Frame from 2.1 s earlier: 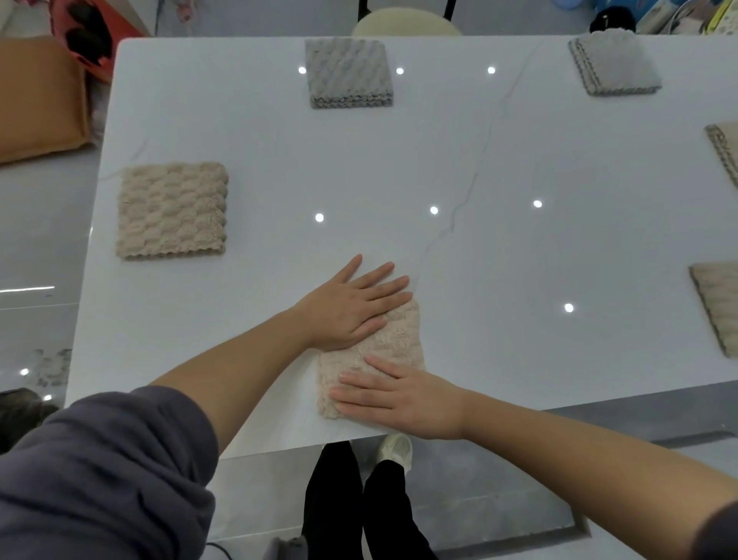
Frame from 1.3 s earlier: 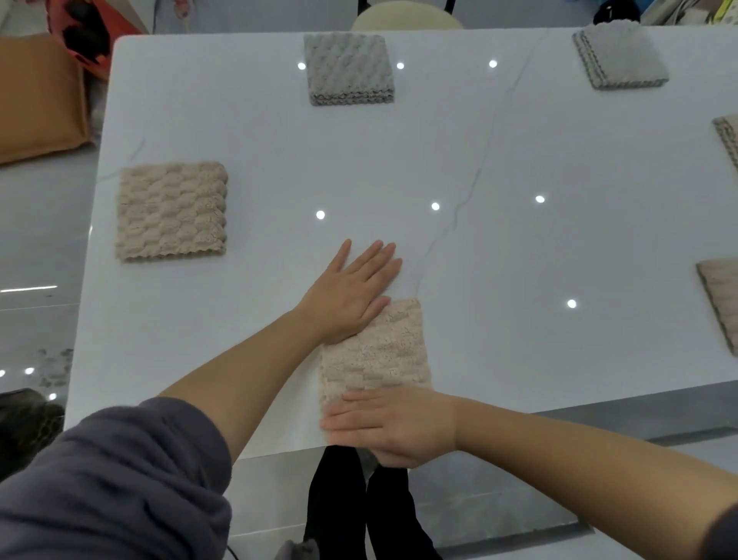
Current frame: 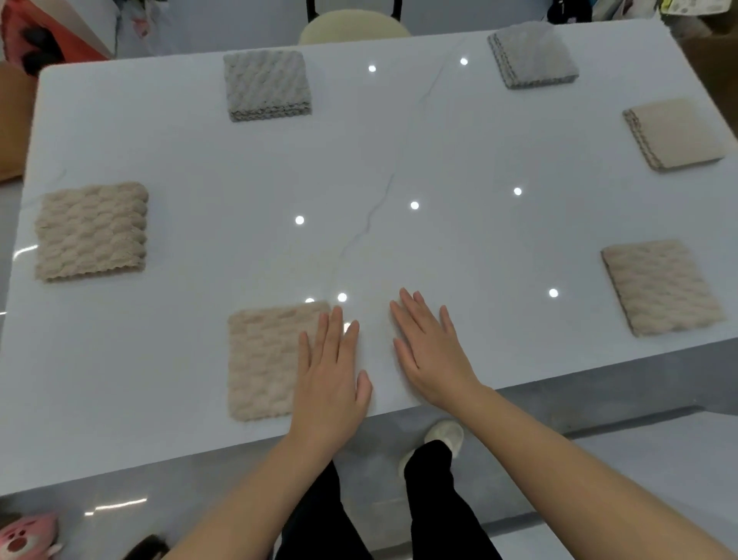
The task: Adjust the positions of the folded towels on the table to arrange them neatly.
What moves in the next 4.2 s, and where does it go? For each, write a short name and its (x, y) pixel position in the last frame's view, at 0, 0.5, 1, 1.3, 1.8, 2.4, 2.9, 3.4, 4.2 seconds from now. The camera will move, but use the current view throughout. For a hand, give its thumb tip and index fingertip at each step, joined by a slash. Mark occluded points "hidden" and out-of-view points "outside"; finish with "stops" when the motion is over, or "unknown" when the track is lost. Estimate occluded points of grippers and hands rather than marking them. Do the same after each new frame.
beige folded textured towel: (661, 288) (661, 288) (661, 288) (636, 290) (617, 299) (614, 304) (614, 305) (635, 298) (637, 292)
left hand: (357, 372)/(350, 326) (523, 356)/(506, 317) (605, 306)/(587, 271) (648, 294)/(624, 257) (637, 301)/(609, 265) (622, 302)/(601, 267) (624, 304)/(601, 270) (629, 249)/(624, 219) (641, 239)/(629, 213)
right hand: (398, 335)/(393, 300) (559, 321)/(532, 294) (642, 276)/(620, 255) (680, 274)/(659, 246) (661, 286)/(643, 255) (644, 294)/(629, 263) (641, 294)/(625, 265) (661, 339)/(639, 313) (652, 334)/(618, 326)

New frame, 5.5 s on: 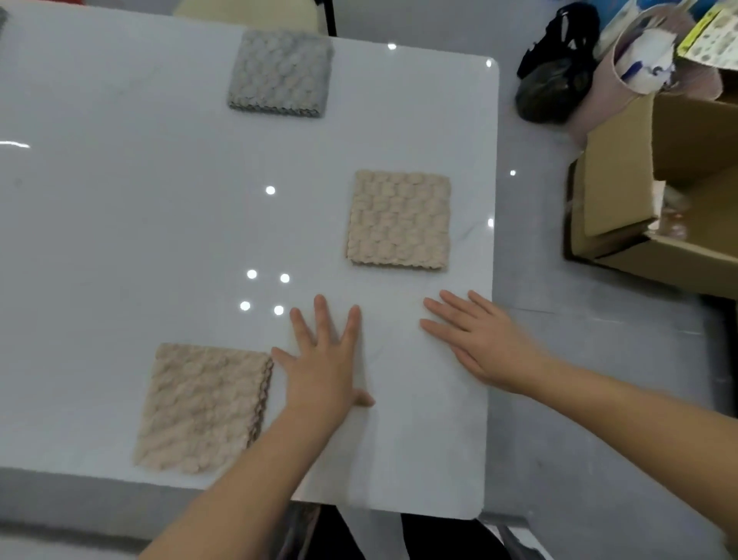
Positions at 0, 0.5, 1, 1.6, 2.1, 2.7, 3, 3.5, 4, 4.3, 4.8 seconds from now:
light beige folded textured towel: (399, 219) (399, 219) (399, 219) (399, 219) (398, 223) (416, 237) (415, 239) (424, 232) (425, 235) stops
left hand: (375, 392)/(352, 303) (383, 386)/(353, 299) (453, 318)/(402, 287) (408, 272)/(371, 261) (412, 242)/(363, 242) (429, 249)/(382, 245) (431, 249)/(384, 248) (400, 219)/(376, 186) (403, 227)/(391, 190) (407, 228)/(391, 191) (425, 250)/(397, 221)
right hand: (455, 341)/(426, 319) (473, 327)/(441, 319) (521, 280)/(494, 286) (477, 159)/(461, 166) (409, 185)/(372, 172) (421, 217)/(383, 209) (421, 219)/(384, 210) (457, 211)/(436, 177) (442, 233)/(440, 193) (432, 238)/(434, 200) (439, 223)/(415, 198)

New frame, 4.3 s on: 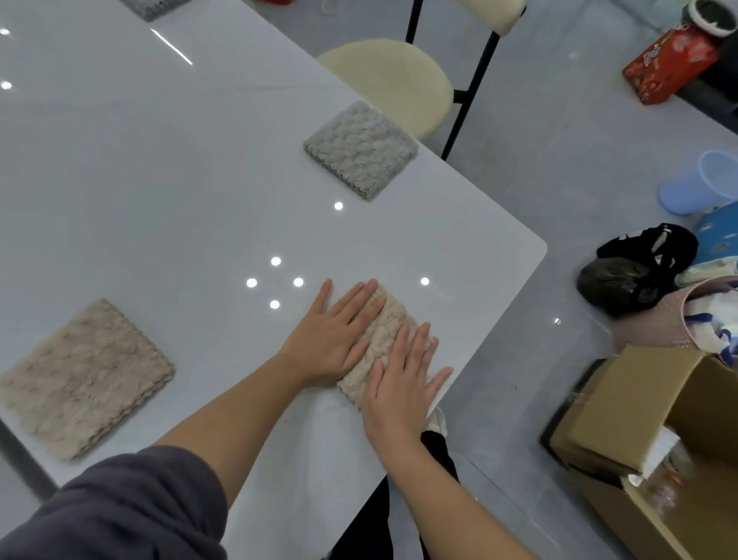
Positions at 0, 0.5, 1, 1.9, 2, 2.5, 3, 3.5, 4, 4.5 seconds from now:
light beige folded textured towel: (376, 352) (375, 352) (374, 361) (363, 364) stops
left hand: (367, 336)/(377, 296) (367, 367)/(364, 324) (365, 364)/(343, 325) (410, 323)/(395, 291) (415, 328)/(398, 304) (401, 219)/(374, 176) (377, 185)/(353, 156) (401, 200)/(358, 195) (406, 218)/(348, 244) (416, 222)/(363, 268)
right hand: (382, 360)/(408, 328) (396, 352)/(395, 315) (384, 349)/(380, 310) (479, 291)/(454, 268) (493, 289)/(467, 269) (456, 193)/(431, 168) (414, 147)/(382, 133) (402, 155)/(368, 145) (371, 162)/(336, 155) (367, 188)/(328, 189)

